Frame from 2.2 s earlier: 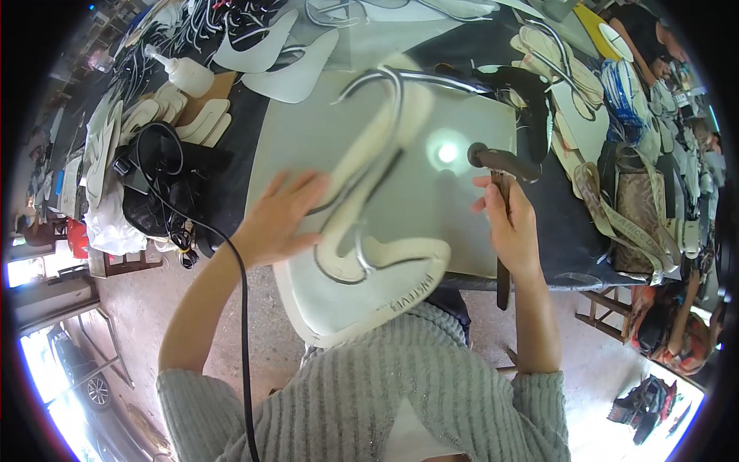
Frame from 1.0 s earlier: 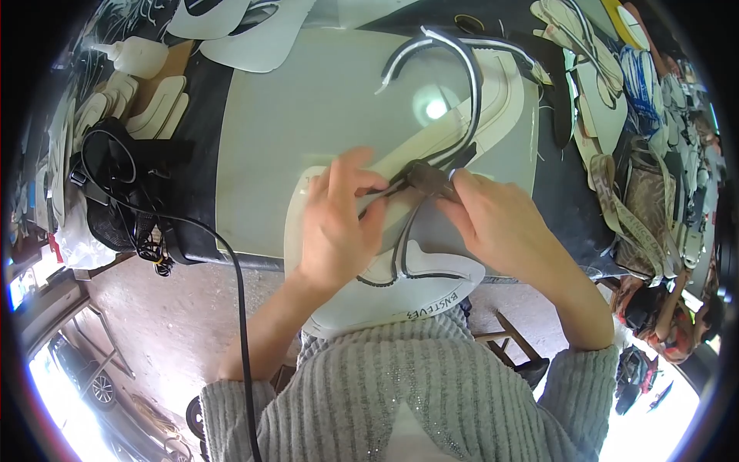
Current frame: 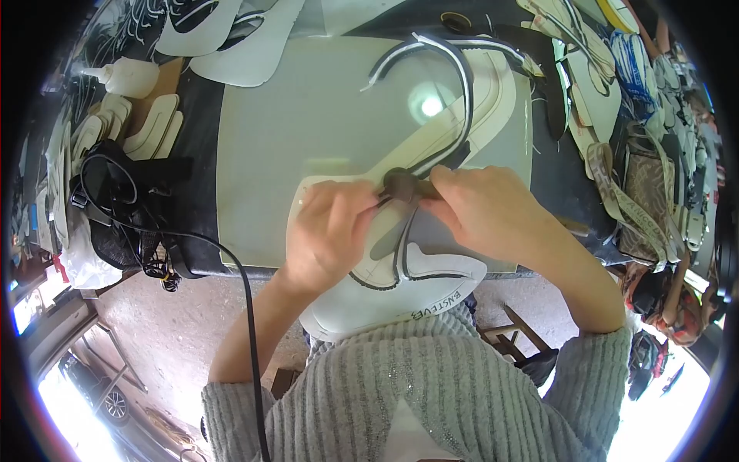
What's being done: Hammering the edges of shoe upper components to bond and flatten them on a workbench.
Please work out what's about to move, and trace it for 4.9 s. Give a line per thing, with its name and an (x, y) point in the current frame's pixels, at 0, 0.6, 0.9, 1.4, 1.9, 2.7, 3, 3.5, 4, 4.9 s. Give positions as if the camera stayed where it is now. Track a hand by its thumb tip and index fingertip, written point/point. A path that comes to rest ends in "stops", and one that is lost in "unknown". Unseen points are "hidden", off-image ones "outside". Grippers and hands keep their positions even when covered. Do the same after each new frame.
wooden-handled hammer: (416, 189) (416, 198) (407, 207) (415, 190) (401, 205) (377, 211) (377, 205) (358, 202) (341, 194) (470, 207)
white shoe upper with striped trim: (364, 300) (356, 299) (345, 294) (335, 295) (331, 295) (320, 295) (317, 297) (318, 300) (318, 300) (333, 274)
left hand: (362, 207)/(363, 193) (351, 209)/(356, 195) (354, 210)/(359, 201) (345, 226)/(353, 208) (336, 211)/(336, 199) (322, 217)/(330, 201) (324, 218)/(325, 203) (322, 214)/(317, 207) (319, 228)/(307, 219) (404, 280)/(414, 250)
right hand: (427, 206)/(451, 198) (419, 216)/(447, 209) (409, 221)/(439, 215) (400, 215)/(431, 209) (399, 221)/(432, 217) (380, 222)/(414, 217) (382, 222)/(414, 215) (369, 218)/(402, 210) (354, 215)/(381, 201) (460, 223)/(464, 219)

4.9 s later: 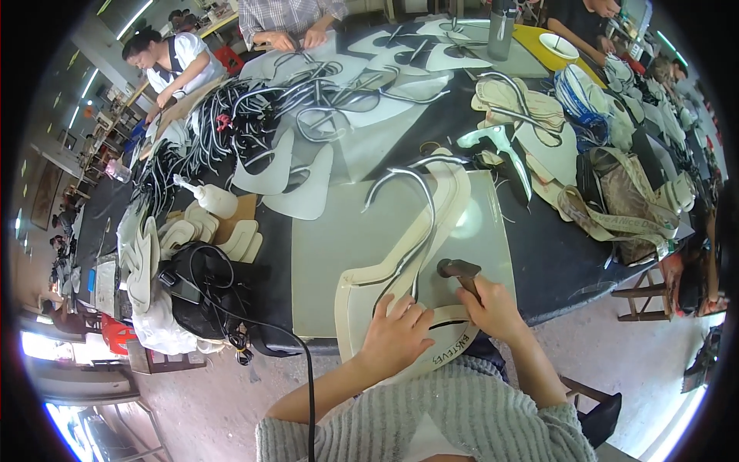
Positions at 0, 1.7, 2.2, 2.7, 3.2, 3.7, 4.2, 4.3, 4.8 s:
wooden-handled hammer: (466, 277) (463, 258) (432, 281) (435, 279) (433, 280) (420, 255) (479, 253) (506, 252) (521, 216)
white shoe upper with striped trim: (372, 329) (433, 293) (153, 368) (267, 175) (281, 170) (281, 183) stops
white shoe upper with striped trim: (497, 144) (497, 144) (497, 144) (497, 144) (497, 144) (497, 144) (496, 148) (505, 177) (419, 280)
left hand: (430, 342)/(431, 316) (426, 268)/(415, 256) (138, 328)/(137, 306) (272, 181)/(254, 169) (303, 191)/(269, 170) (338, 213)/(320, 176) (448, 169)/(449, 154) (454, 150)/(460, 142) (368, 161)/(398, 173)
right hand: (461, 290)/(465, 288) (445, 280)/(444, 248) (424, 296)/(426, 299) (429, 295)/(432, 299) (428, 289)/(431, 298) (420, 267)/(426, 274) (476, 265)/(477, 271) (495, 263)/(495, 268) (496, 237)/(499, 219)

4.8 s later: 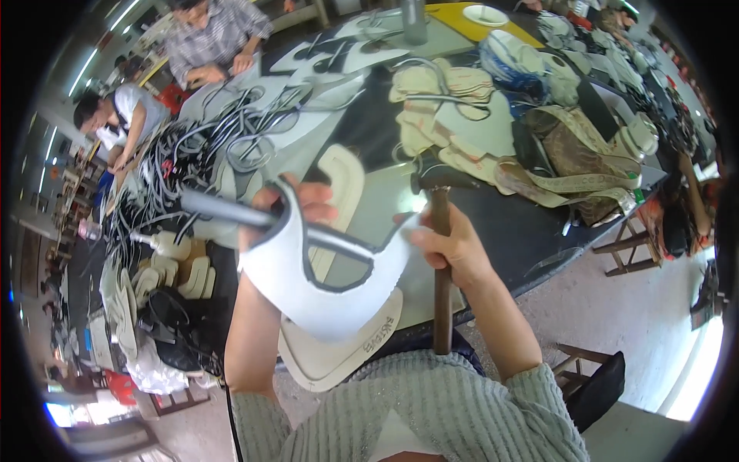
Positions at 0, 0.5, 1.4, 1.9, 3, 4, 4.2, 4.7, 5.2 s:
wooden-handled hammer: (440, 206) (471, 178) (389, 189) (389, 210) (381, 211) (378, 217) (379, 217) (395, 204) (406, 209)
cream curved template board: (312, 352) (303, 321) (302, 303) stops
white shoe upper with striped trim: (323, 295) (407, 249) (337, 279) (349, 294) (352, 290) (346, 290) (346, 290) (345, 302) (343, 297)
left hand: (257, 193)/(287, 197) (326, 341)/(323, 304) (295, 263)/(282, 245) (317, 291)/(287, 252) (359, 313)/(347, 279) (351, 318)/(356, 293) (358, 319)/(362, 291) (357, 321)/(364, 294) (364, 295)/(375, 269)
right hand: (412, 235)/(419, 213) (444, 189)/(458, 181) (366, 216)/(384, 197) (381, 251)/(391, 218) (377, 248)/(384, 216) (379, 254)/(385, 222) (378, 254)/(384, 222) (388, 236)/(394, 217) (404, 234)/(409, 219)

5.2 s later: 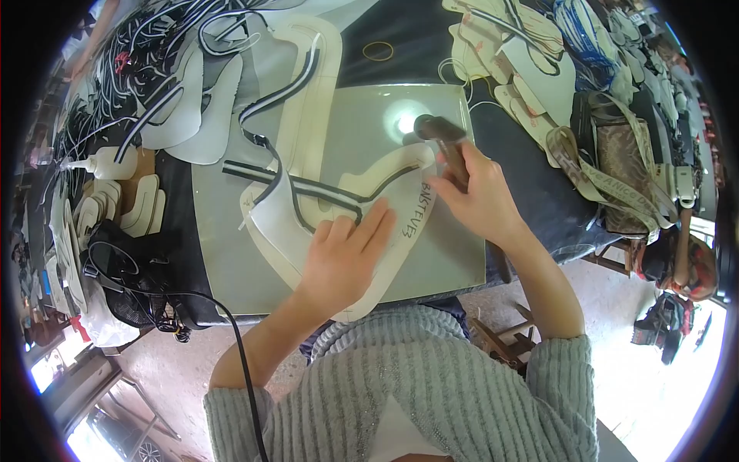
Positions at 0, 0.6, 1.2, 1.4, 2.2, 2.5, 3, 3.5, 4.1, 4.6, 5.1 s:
wooden-handled hammer: (448, 146) (443, 173) (430, 176) (431, 176) (456, 160) (441, 208) (426, 189) (423, 187) (424, 172) (414, 181) (413, 184)
white shoe upper with striped trim: (341, 248) (344, 248) (345, 251) (344, 257) (333, 267) (338, 275) stops
left hand: (365, 244)/(388, 214) (386, 235)/(388, 201) (365, 281)/(370, 243) (335, 273)/(315, 230) (376, 293)/(379, 246) (360, 242)/(354, 205) (376, 218)/(369, 179) (374, 194)/(370, 165) (369, 205)/(387, 192) (372, 202)/(377, 191) (368, 201)/(370, 194)
right hand: (438, 178)/(447, 160) (431, 200)/(429, 198) (420, 199)/(423, 198) (420, 196)/(421, 196) (443, 184)/(444, 186) (441, 229)/(464, 220) (433, 209)/(453, 200) (430, 207)/(450, 198) (427, 195)/(451, 188) (419, 196)/(446, 193) (416, 201)/(442, 199)

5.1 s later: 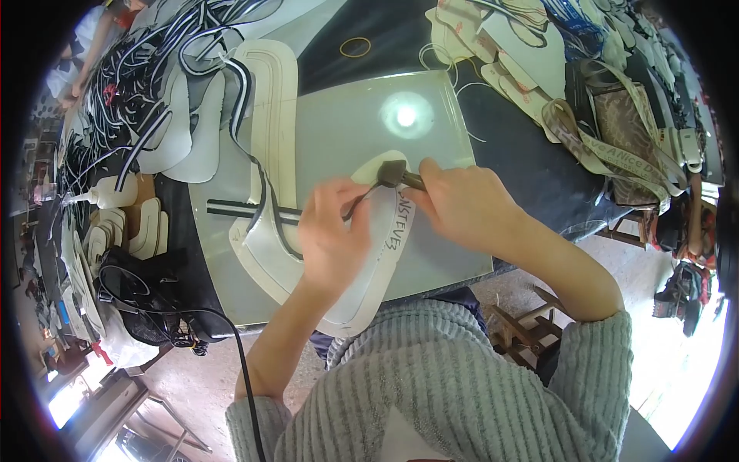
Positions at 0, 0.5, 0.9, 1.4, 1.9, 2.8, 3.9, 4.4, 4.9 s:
wooden-handled hammer: (405, 178) (398, 174) (401, 179) (396, 184) (388, 190) (394, 189) (393, 210) (401, 199) (401, 200)
left hand: (362, 200)/(362, 193) (363, 200)/(365, 200) (357, 208)/(355, 205) (357, 208)/(347, 204) (358, 213)/(347, 211) (350, 233)/(336, 218) (345, 237)/(333, 202) (346, 210)/(336, 186) (360, 216)/(374, 186)
right hand: (411, 195)/(438, 189) (404, 196)/(431, 191) (404, 197)/(432, 192) (402, 201)/(428, 197) (396, 206)/(421, 198) (402, 211)/(425, 202) (401, 231)/(425, 222) (406, 223)/(429, 215) (398, 220)/(426, 216)

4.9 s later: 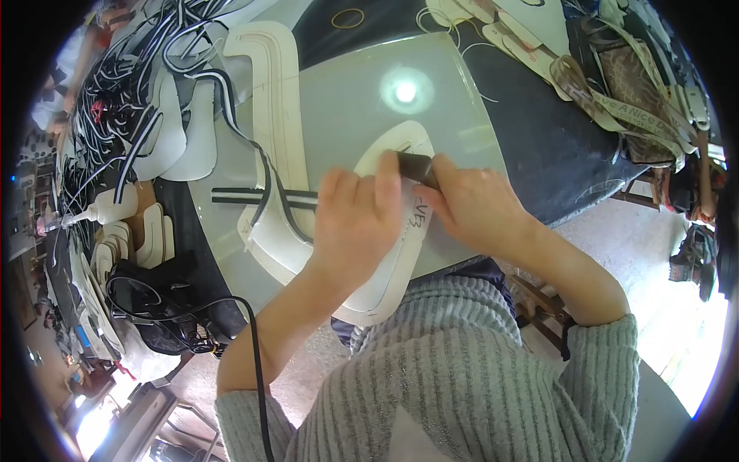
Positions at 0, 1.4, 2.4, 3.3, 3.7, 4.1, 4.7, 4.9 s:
wooden-handled hammer: (418, 169) (415, 134) (427, 124) (401, 124) stops
left hand: (377, 189)/(389, 155) (364, 192)/(360, 173) (377, 213)/(370, 188) (364, 179)/(353, 143) (371, 174)/(360, 142) (378, 170)/(360, 140) (381, 159)/(361, 140) (387, 158)/(365, 137)
right hand: (418, 190)/(447, 184) (407, 195)/(440, 158) (417, 181)/(438, 139) (407, 183)/(428, 142) stops

